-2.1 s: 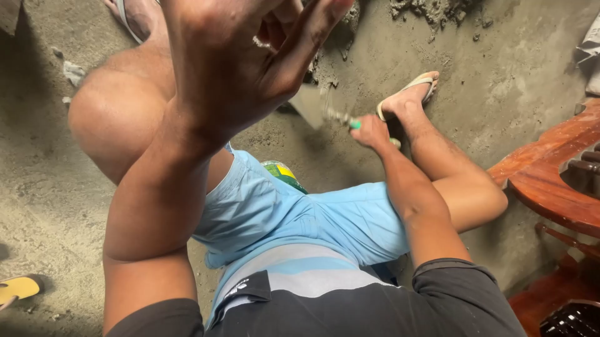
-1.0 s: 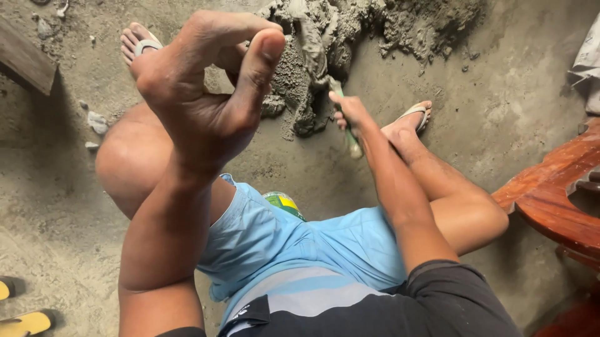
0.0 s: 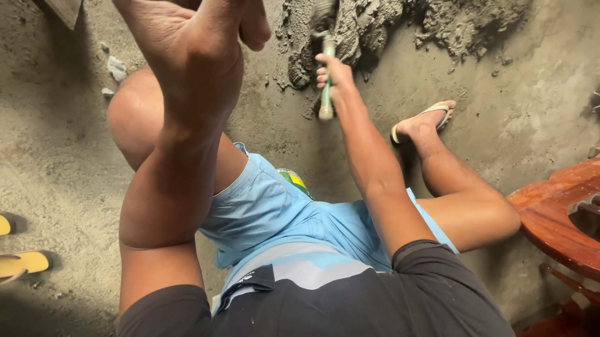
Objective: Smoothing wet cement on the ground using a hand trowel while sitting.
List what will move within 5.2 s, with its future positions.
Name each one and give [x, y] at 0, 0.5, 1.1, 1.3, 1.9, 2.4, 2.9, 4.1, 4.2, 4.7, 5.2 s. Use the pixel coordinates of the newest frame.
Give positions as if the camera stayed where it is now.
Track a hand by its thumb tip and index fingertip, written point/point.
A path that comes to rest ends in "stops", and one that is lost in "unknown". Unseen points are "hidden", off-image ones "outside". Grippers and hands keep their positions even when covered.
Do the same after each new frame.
hand trowel with green handle: [327, 42] [315, 121] [330, 92] [342, 83] [280, 54] [341, 52] [362, 108] [380, 64] [380, 72] [352, 90] [323, 136]
left hand: outside/[225, 36] outside/[260, 60] outside/[292, 32] outside/[271, 5] outside/[239, 19] outside/[243, 13] outside/[299, 1] [404, 17]/[384, 31] [424, 31]/[393, 47] [465, 35]/[419, 44] [425, 39]/[386, 50]
right hand: [316, 58]/[320, 59] [320, 139]/[322, 143] [322, 109]/[333, 114] [326, 101]/[333, 104] [268, 78]/[275, 78] [332, 65]/[333, 76] [371, 126]/[380, 131] [375, 78]/[373, 88] [367, 87]/[372, 99] [327, 94]/[325, 102] [309, 133]/[306, 141]

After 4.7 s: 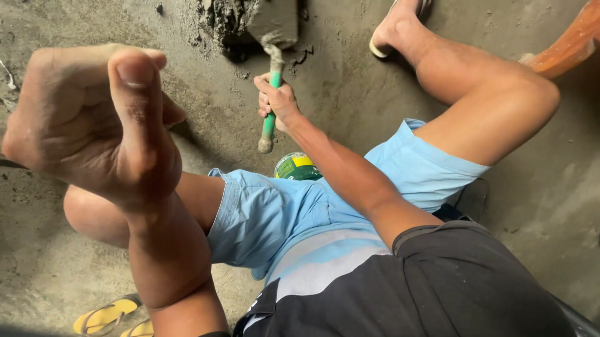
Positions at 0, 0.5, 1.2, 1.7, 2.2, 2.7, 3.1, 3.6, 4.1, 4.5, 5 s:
hand trowel with green handle: [276, 56] [295, 107] [241, 20] [292, 77] [285, 85] [237, 28] [254, 65] [260, 60] [253, 100] [257, 138] [258, 147]
left hand: [128, 56]/[150, 66] [101, 91]/[129, 96] [114, 100]/[127, 101] [93, 104]/[117, 120] [104, 117]/[123, 124] [122, 129]/[144, 140] [145, 115]/[152, 123] [118, 121]/[139, 135] [11, 154]/[67, 153] outside/[46, 158] outside/[42, 148]
right hand: [253, 78]/[259, 86] [280, 114]/[282, 123] [230, 57]/[242, 43] [276, 97]/[284, 104] [267, 99]/[277, 108] [211, 47]/[214, 51] [257, 100]/[265, 95] [256, 85]/[271, 97] [248, 112]/[260, 117] [231, 129]/[246, 131] [246, 132]/[260, 132]

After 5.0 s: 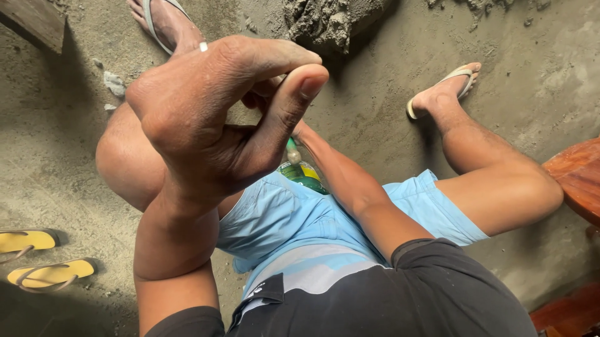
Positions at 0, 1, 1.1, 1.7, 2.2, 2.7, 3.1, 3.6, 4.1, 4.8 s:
hand trowel with green handle: [291, 143] [302, 113] [310, 104] [322, 114] [324, 80] [328, 103] [323, 127] [331, 104] [342, 69] [426, 46]
left hand: [308, 57]/[311, 78] [323, 44]/[320, 68] [332, 45]/[329, 71] [342, 42]/[332, 68] [322, 58]/[316, 88] [319, 76]/[314, 100] [315, 75]/[304, 99] [312, 99]/[308, 116] [328, 114]/[322, 127] [342, 110]/[334, 123]
right hand: [288, 124]/[300, 131] [298, 135]/[311, 135] [305, 122]/[317, 125] [306, 105]/[313, 106] [322, 95]/[330, 92] [330, 120]/[337, 111] [321, 137]/[329, 143] [314, 102]/[321, 115] [326, 63]/[330, 78] [421, 59]/[395, 61]

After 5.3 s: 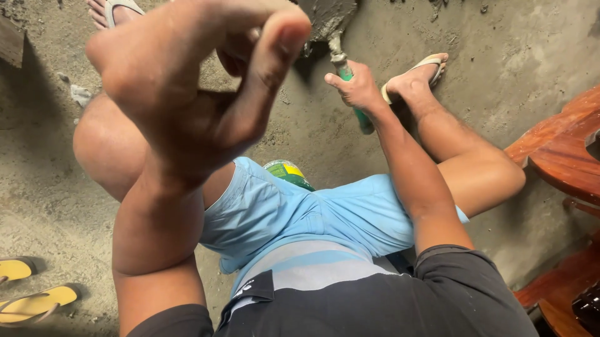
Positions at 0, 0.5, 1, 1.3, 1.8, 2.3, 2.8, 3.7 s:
hand trowel with green handle: [336, 51] [331, 63] [369, 118] [356, 89] [339, 106] [323, 78] [325, 80] [349, 13]
left hand: [292, 11]/[290, 38] outside/[294, 7] outside outside outside outside/[333, 11] outside/[343, 17] [340, 11]/[322, 54]
right hand: [324, 74]/[350, 80] [347, 80]/[348, 73] [339, 90]/[341, 90] [350, 92]/[358, 90] [341, 112]/[344, 112] [337, 88]/[337, 90] [327, 88]/[328, 89] [336, 27]/[353, 44]

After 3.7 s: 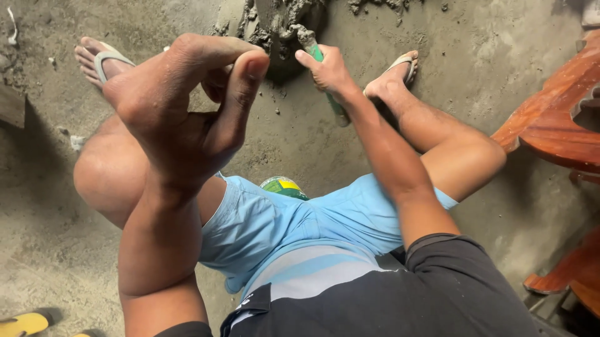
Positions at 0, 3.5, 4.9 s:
hand trowel with green handle: [306, 37] [269, 63] [248, 21]
left hand: [253, 46]/[252, 80] [269, 77]/[255, 90] [250, 31]/[237, 56]
right hand: [296, 51]/[315, 63] [401, 41]/[436, 49] [437, 44]/[440, 46]

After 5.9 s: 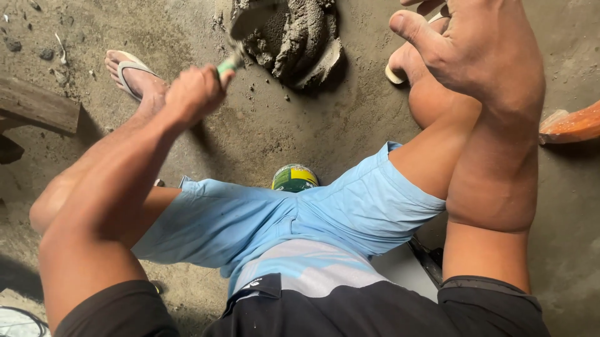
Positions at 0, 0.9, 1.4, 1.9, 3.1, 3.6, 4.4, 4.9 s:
hand trowel with green handle: [236, 58] [279, 88] outside [250, 69] [238, 63] [195, 60] [275, 50] [242, 71]
left hand: [230, 68]/[215, 92] [277, 104]/[267, 117] [204, 4]/[191, 30] [245, 81]/[236, 96] [240, 76]/[230, 89] [187, 91]/[167, 93] [269, 62]/[254, 76] [232, 79]/[209, 89]
right hand: [401, 18]/[428, 10] [394, 29]/[408, 20] [406, 30]/[409, 10] [388, 28]/[408, 21] [396, 36]/[402, 9] [405, 35]/outside [413, 27]/[429, 25] [418, 26]/[432, 20]

